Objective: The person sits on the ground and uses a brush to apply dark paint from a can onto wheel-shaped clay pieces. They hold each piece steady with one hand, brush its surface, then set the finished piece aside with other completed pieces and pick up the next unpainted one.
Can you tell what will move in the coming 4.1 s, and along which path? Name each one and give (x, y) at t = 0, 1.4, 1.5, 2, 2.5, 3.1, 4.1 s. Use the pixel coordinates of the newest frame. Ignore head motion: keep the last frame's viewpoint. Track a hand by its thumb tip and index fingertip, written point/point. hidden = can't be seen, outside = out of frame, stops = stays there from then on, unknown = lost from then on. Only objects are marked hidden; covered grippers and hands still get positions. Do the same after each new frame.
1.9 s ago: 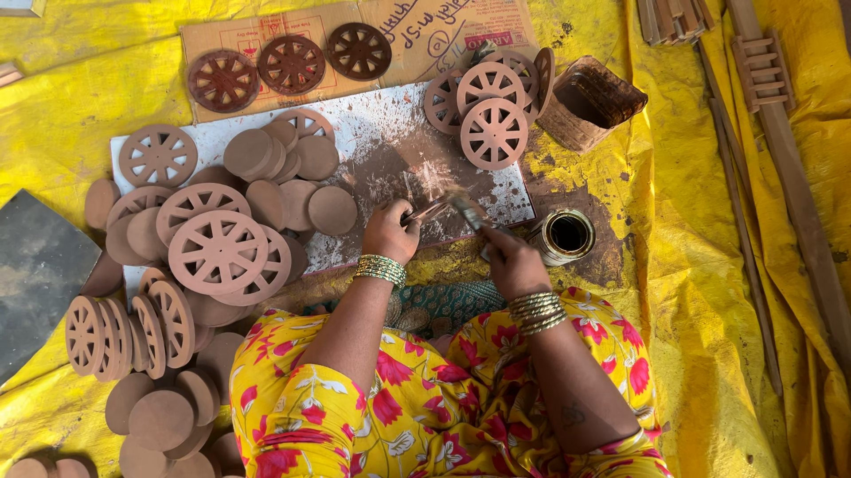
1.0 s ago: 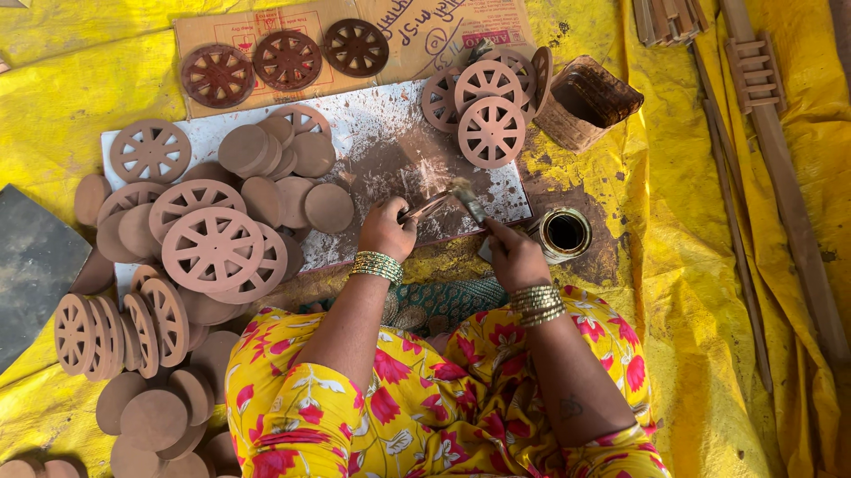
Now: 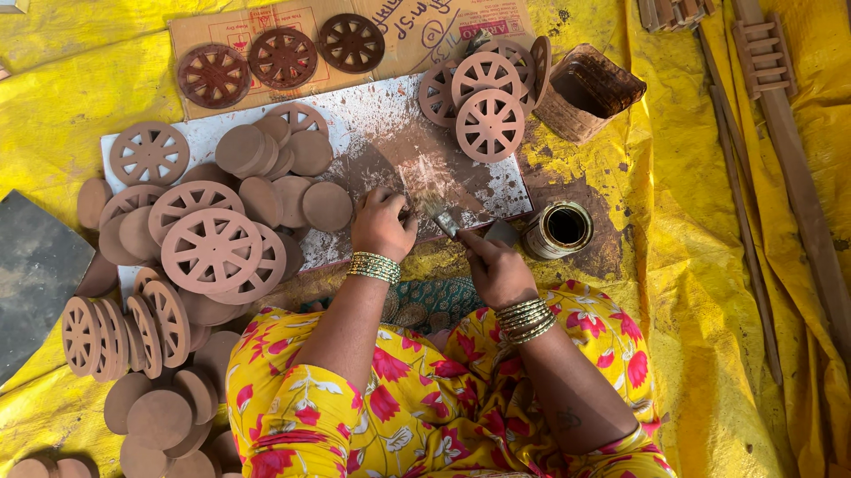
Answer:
red-handled paintbrush: (457, 235) (456, 231) (452, 231) (476, 222) (461, 231) (478, 223) (466, 227)
right hand: (472, 252)/(464, 230) (472, 248)/(464, 227) (469, 250)/(461, 228) (484, 238)/(476, 219) (480, 249)/(469, 230) (486, 242)/(479, 221) (476, 248)/(468, 230)

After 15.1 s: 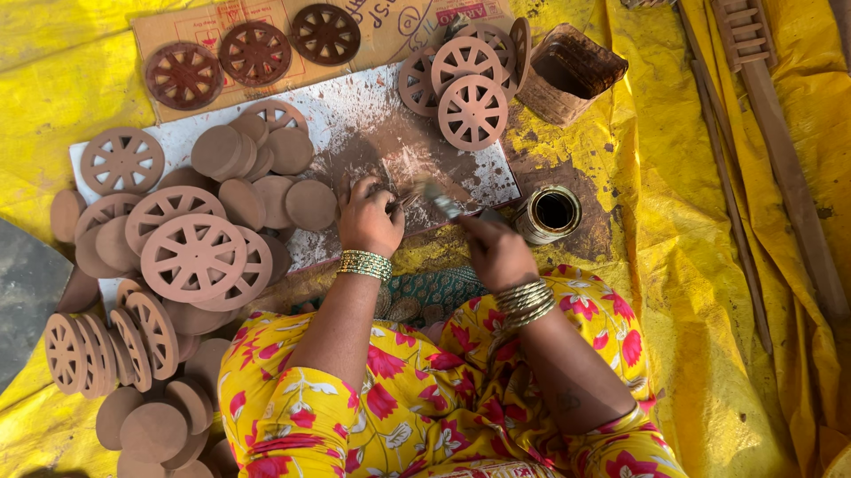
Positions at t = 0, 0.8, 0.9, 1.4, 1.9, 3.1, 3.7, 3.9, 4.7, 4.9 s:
red-handled paintbrush: (459, 216) (449, 220) (461, 213) (444, 223) (458, 213) (440, 224) (454, 216) (441, 222) (441, 217) (437, 212)
spoked clay wheel: (399, 203) (396, 206) (398, 204) (396, 206) (399, 202) (391, 208) (393, 204) (391, 205) (384, 198) (379, 210)
left hand: (398, 210)/(389, 202) (396, 214)/(387, 208) (395, 211)/(387, 204) (395, 212)/(386, 205) (396, 215)/(384, 207) (391, 213)/(380, 207) (389, 212)/(380, 205) (389, 214)/(382, 205) (386, 204)/(369, 200) (376, 193)/(363, 194)
right hand: (469, 235)/(459, 219) (462, 237)/(454, 221) (467, 231)/(460, 215) (457, 235)/(449, 218) (460, 230)/(457, 216) (456, 240)/(446, 223) (461, 230)/(454, 216) (455, 240)/(446, 221) (451, 235)/(444, 215) (448, 233)/(442, 212)

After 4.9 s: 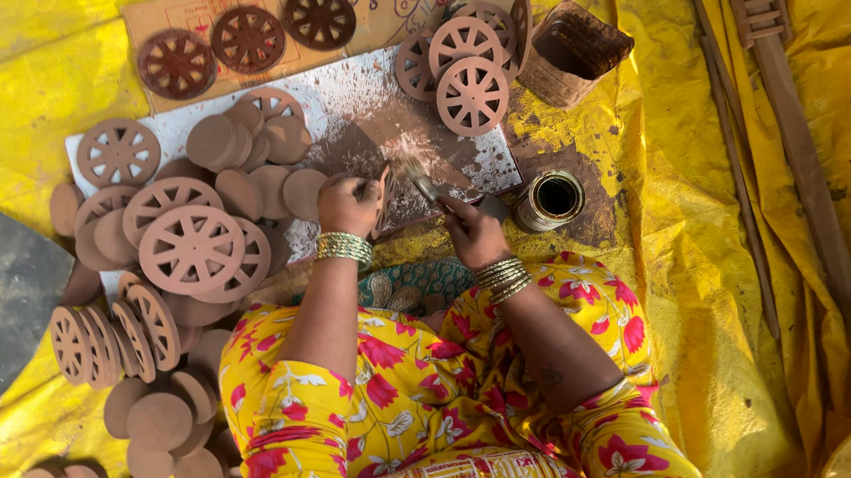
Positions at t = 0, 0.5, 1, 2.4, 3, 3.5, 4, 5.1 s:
red-handled paintbrush: (439, 199) (459, 188) (604, 222) (573, 219) (579, 216) (577, 219) (600, 224) (432, 202)
spoked clay wheel: (380, 198) (372, 198) (375, 188) (391, 193) (397, 191) (395, 192) (391, 192) (408, 193)
left hand: (377, 180)/(364, 182) (357, 180)/(348, 186) (361, 173)/(352, 187) (370, 175)/(356, 192) (376, 172)/(363, 182) (375, 173)/(363, 185) (370, 173)/(359, 183) (367, 166)/(375, 182)
right hand: (450, 220)/(444, 199) (467, 224)/(463, 189) (588, 240)/(596, 215) (576, 227)/(577, 216) (582, 224)/(583, 213) (580, 225)/(582, 213) (610, 231)/(610, 224) (453, 214)/(449, 205)

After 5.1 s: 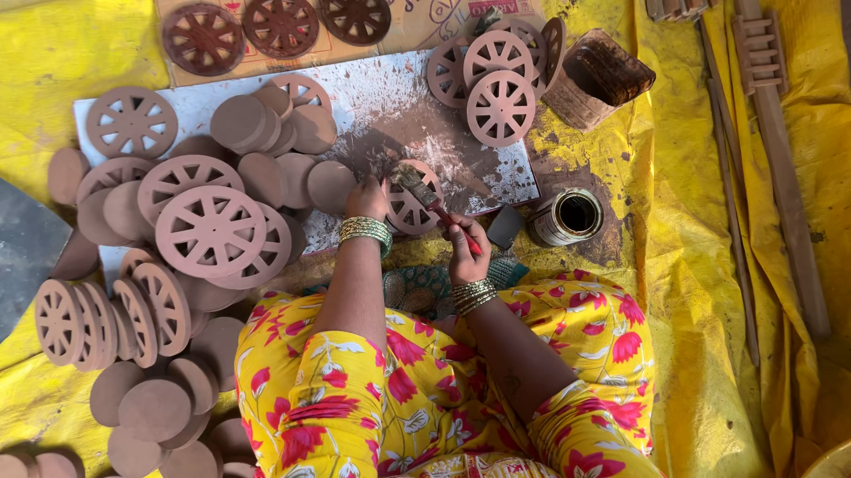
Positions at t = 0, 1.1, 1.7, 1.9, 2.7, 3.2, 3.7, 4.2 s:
red-handled paintbrush: (436, 208) (434, 205) (460, 199) (474, 215) (493, 215) (506, 215) (517, 211) hidden
left hand: (373, 166)/(379, 182) (379, 185)/(377, 185) (384, 183)/(381, 181) (385, 183)/(382, 181) (392, 182)/(380, 175) (388, 172)/(386, 176) stops
right hand: (455, 223)/(452, 213) (446, 216)/(445, 206) (468, 209)/(467, 201) (490, 227)/(489, 220) unknown

